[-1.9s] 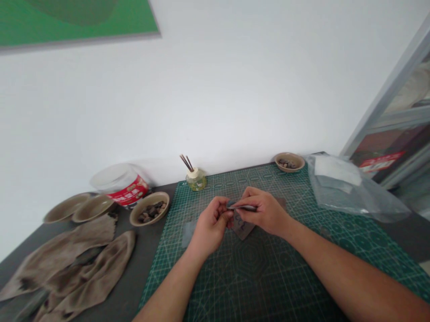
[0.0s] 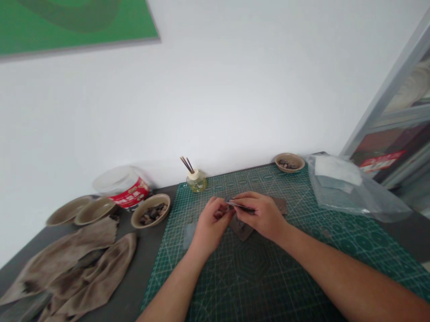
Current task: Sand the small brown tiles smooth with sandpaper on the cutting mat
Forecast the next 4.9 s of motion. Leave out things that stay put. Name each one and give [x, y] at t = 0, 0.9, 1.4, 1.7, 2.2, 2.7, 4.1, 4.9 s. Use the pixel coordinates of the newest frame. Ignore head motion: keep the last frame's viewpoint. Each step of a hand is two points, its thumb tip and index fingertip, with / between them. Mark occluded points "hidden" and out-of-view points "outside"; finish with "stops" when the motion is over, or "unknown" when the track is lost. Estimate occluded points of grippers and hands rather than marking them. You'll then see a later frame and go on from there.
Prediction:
grey sandpaper piece with pale backing: [238, 205] [238, 201] [240, 197] [239, 197] [240, 197] [243, 194] [239, 201] [238, 200]
left hand: [235, 211]/[230, 215] [232, 213]/[231, 215] [234, 212]/[232, 214] [234, 209]/[230, 212] [232, 209]/[228, 210] [232, 208]/[231, 201] [233, 213]/[228, 215] [234, 214]/[229, 214]
right hand: [238, 211]/[228, 203] [237, 209]/[235, 213] [239, 205]/[236, 210] [239, 204]/[238, 211] [239, 205]/[236, 210] [242, 200]/[241, 207] [239, 209]/[233, 209] [239, 207]/[236, 209]

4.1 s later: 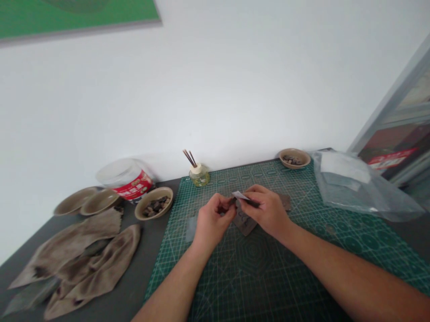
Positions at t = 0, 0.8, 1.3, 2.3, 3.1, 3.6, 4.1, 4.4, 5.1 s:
small dark brown tile: [232, 202] [233, 205] [232, 204] [215, 198] [251, 268] [255, 276] [251, 277] [255, 278] [255, 266]
grey sandpaper piece with pale backing: [242, 197] [241, 195] [242, 194] [240, 248] [242, 256] [245, 258] stops
left hand: [235, 209]/[230, 210] [236, 210]/[231, 209] [236, 209]/[229, 209] [222, 204]/[215, 196] [245, 279]/[248, 269] [237, 285]/[248, 268] [234, 283]/[246, 265] [233, 283]/[245, 265] [236, 281]/[246, 265]
right hand: [242, 204]/[236, 204] [241, 203]/[238, 204] [242, 201]/[240, 206] [241, 256]/[236, 237] [253, 278]/[249, 274] [253, 282]/[253, 283] [253, 285]/[255, 288] [254, 285]/[256, 290] [254, 277]/[257, 282]

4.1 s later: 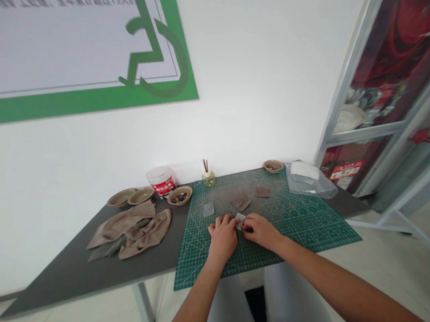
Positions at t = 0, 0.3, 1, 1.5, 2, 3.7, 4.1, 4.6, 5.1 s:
small dark brown tile: [244, 228] [246, 228] [246, 223] [247, 223] [271, 209] [271, 209] [272, 206] [243, 198] [235, 198]
grey sandpaper piece with pale backing: [239, 221] [240, 221] [241, 222] [241, 223] [242, 225] [231, 196] stops
grey sandpaper piece with pale backing: [208, 209] [208, 209] [208, 209] [208, 209] [208, 209] [211, 210] [222, 208] [235, 215] [231, 208]
left hand: [234, 229]/[241, 223] [234, 230]/[241, 223] [235, 229]/[241, 224] [238, 228]/[242, 224] [240, 229]/[240, 212] [213, 218]/[209, 206] [218, 213]/[216, 212] [232, 212]/[229, 215] [229, 208]/[227, 206]
right hand: [245, 232]/[246, 233] [246, 232]/[247, 234] [246, 228]/[247, 231] [249, 226]/[249, 226] [270, 212]/[268, 208] [270, 211]/[269, 207] [270, 210]/[270, 205] [244, 202]/[240, 198] [236, 203]/[233, 198]

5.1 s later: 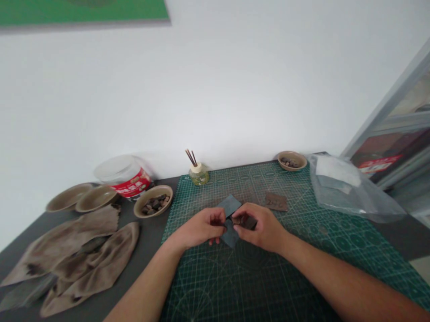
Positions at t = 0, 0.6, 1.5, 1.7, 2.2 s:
small dark brown tile: [237, 220] [240, 216] [234, 217] [230, 215] [221, 211]
grey sandpaper piece with pale backing: [229, 234] [235, 229] [238, 218] [238, 221] [247, 212]
left hand: [226, 234]/[224, 229] [229, 230]/[225, 226] [234, 224]/[233, 224] [231, 221]/[227, 219] [226, 215]/[223, 212]
right hand: [239, 230]/[234, 220] [241, 222]/[238, 214] [234, 228]/[233, 209] [235, 228]/[235, 210] [240, 209]/[246, 210]

